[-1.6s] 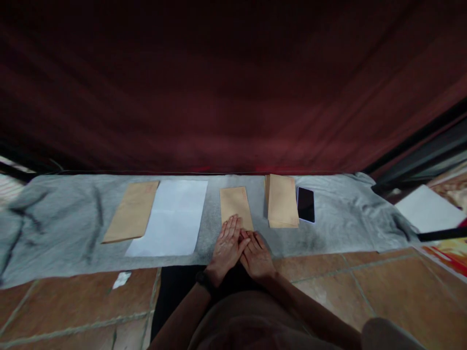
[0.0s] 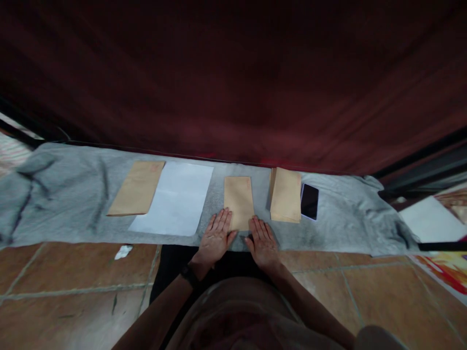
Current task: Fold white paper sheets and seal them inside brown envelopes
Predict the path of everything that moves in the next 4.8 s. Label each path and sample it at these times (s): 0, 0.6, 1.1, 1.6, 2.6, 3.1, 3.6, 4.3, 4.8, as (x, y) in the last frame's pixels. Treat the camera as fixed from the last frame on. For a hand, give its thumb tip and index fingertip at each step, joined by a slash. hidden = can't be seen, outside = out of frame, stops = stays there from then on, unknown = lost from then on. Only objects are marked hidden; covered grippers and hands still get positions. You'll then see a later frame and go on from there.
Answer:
brown envelope: (239, 201) (239, 201) (239, 201) (239, 201) (239, 201) (264, 184) (288, 192) stops
left hand: (234, 232)/(233, 213) (245, 207)/(247, 194) (249, 197)/(251, 188) (250, 218)/(254, 205) (237, 244)/(244, 229) (236, 244)/(241, 229) (236, 244)/(241, 229) (187, 239)/(184, 221) (187, 230)/(192, 221)
right hand: (247, 239)/(251, 221) (247, 238)/(250, 221) (247, 237)/(250, 221) (247, 237)/(250, 221) (255, 223)/(252, 221) (275, 211)/(273, 213) (299, 212)/(297, 212) (271, 221)/(268, 213) (250, 228)/(243, 221)

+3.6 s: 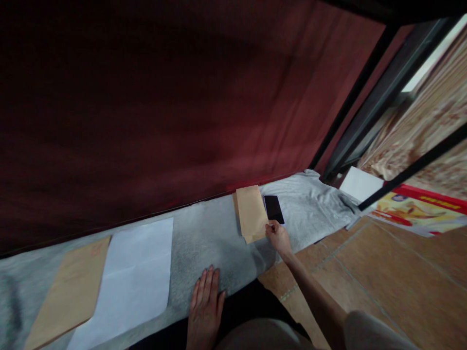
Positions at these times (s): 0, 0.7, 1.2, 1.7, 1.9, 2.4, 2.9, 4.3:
white paper sheet: (132, 274) (132, 274) (130, 277) (198, 252) (200, 251) (198, 252) (191, 251) (191, 251)
left hand: (220, 294)/(218, 273) (158, 322)/(147, 301) (155, 311)/(160, 295) (225, 285)/(230, 271) (227, 281)/(227, 268) (191, 264)/(182, 251) (188, 248)/(181, 237) (187, 231)/(188, 216)
right hand: (267, 225)/(267, 226) (245, 248)/(241, 240) (228, 266)/(219, 262) (230, 253)/(228, 244) (233, 252)/(227, 241) (227, 251)/(220, 244) (223, 250)/(216, 243) (186, 228)/(187, 219)

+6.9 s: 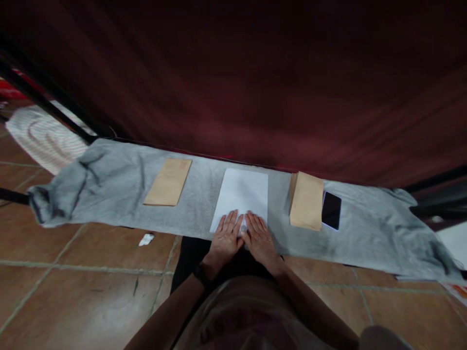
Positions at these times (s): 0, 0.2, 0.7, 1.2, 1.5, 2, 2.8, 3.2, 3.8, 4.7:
left hand: (243, 235)/(243, 217) (241, 239)/(238, 218) (225, 235)/(219, 216) (242, 226)/(243, 210) (233, 226)/(232, 210) (228, 222)/(227, 206) (233, 207)/(227, 194) unknown
right hand: (244, 234)/(246, 217) (247, 236)/(250, 218) (262, 237)/(266, 220) (247, 232)/(246, 216) (253, 234)/(255, 217) (261, 229)/(263, 213) (257, 210)/(264, 198) (236, 192)/(240, 182) (255, 183)/(263, 177) (254, 193)/(261, 183)

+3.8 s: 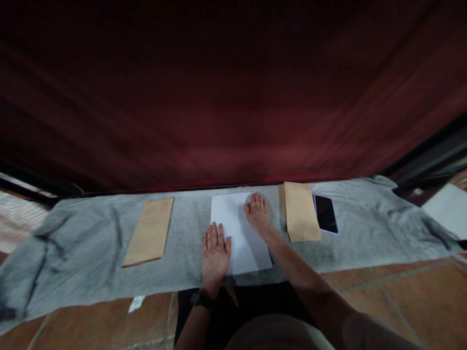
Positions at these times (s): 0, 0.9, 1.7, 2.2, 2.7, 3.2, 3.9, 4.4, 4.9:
white paper sheet: (237, 230) (237, 230) (237, 230) (237, 230) (237, 230) (237, 230) (237, 230) (235, 234) (237, 244)
left hand: (228, 240)/(220, 225) (228, 240)/(220, 225) (246, 221)/(239, 208) (223, 218)/(216, 207) (241, 259)/(237, 239) (230, 276)/(221, 254) (218, 281)/(229, 262) (215, 284)/(227, 266) (202, 294)/(219, 272)
right hand: (245, 206)/(252, 196) (246, 218)/(251, 204) (250, 262)/(248, 244) (252, 261)/(249, 244) (252, 262)/(248, 244) (259, 263)/(255, 245) (261, 276)/(254, 256) (266, 272)/(256, 258) (270, 273)/(262, 272)

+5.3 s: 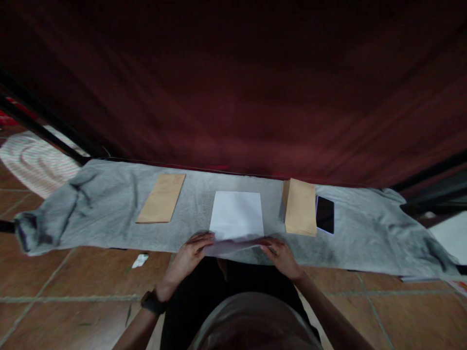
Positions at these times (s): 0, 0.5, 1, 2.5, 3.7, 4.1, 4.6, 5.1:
white paper sheet: (236, 224) (237, 213) (237, 208) stops
left hand: (205, 249)/(215, 245) (214, 219)/(212, 227) (216, 208)/(213, 213) (244, 208)/(243, 198) (232, 208)/(226, 196) (231, 208)/(226, 196) (232, 209)/(226, 197) (221, 215)/(217, 203)
right hand: (262, 247)/(257, 246) (260, 218)/(259, 221) (258, 209)/(260, 209) (239, 211)/(240, 198) (240, 206)/(242, 195) (236, 204)/(239, 194) (251, 207)/(255, 197) (251, 208)/(256, 197)

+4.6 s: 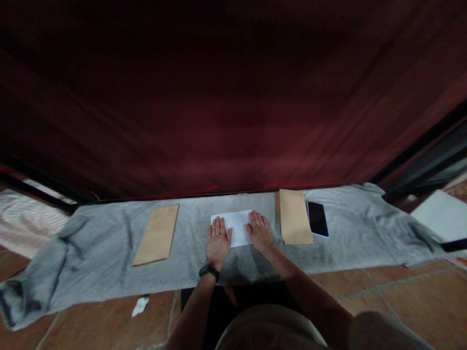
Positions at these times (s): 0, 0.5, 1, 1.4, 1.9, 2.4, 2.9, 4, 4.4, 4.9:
left hand: (229, 231)/(222, 220) (219, 240)/(214, 228) (238, 230)/(235, 218) (220, 233)/(216, 221) (241, 228)/(237, 216) (224, 231)/(218, 219) (222, 232)/(217, 219) (243, 253)/(238, 236) (237, 254)/(237, 237) (242, 254)/(239, 237)
right hand: (248, 225)/(250, 214) (248, 226)/(250, 214) (248, 226)/(251, 214) (248, 226)/(251, 214) (248, 226)/(251, 214) (248, 226)/(251, 214) (227, 233)/(229, 220) (252, 233)/(254, 220) (234, 246)/(234, 233) (248, 247)/(248, 231)

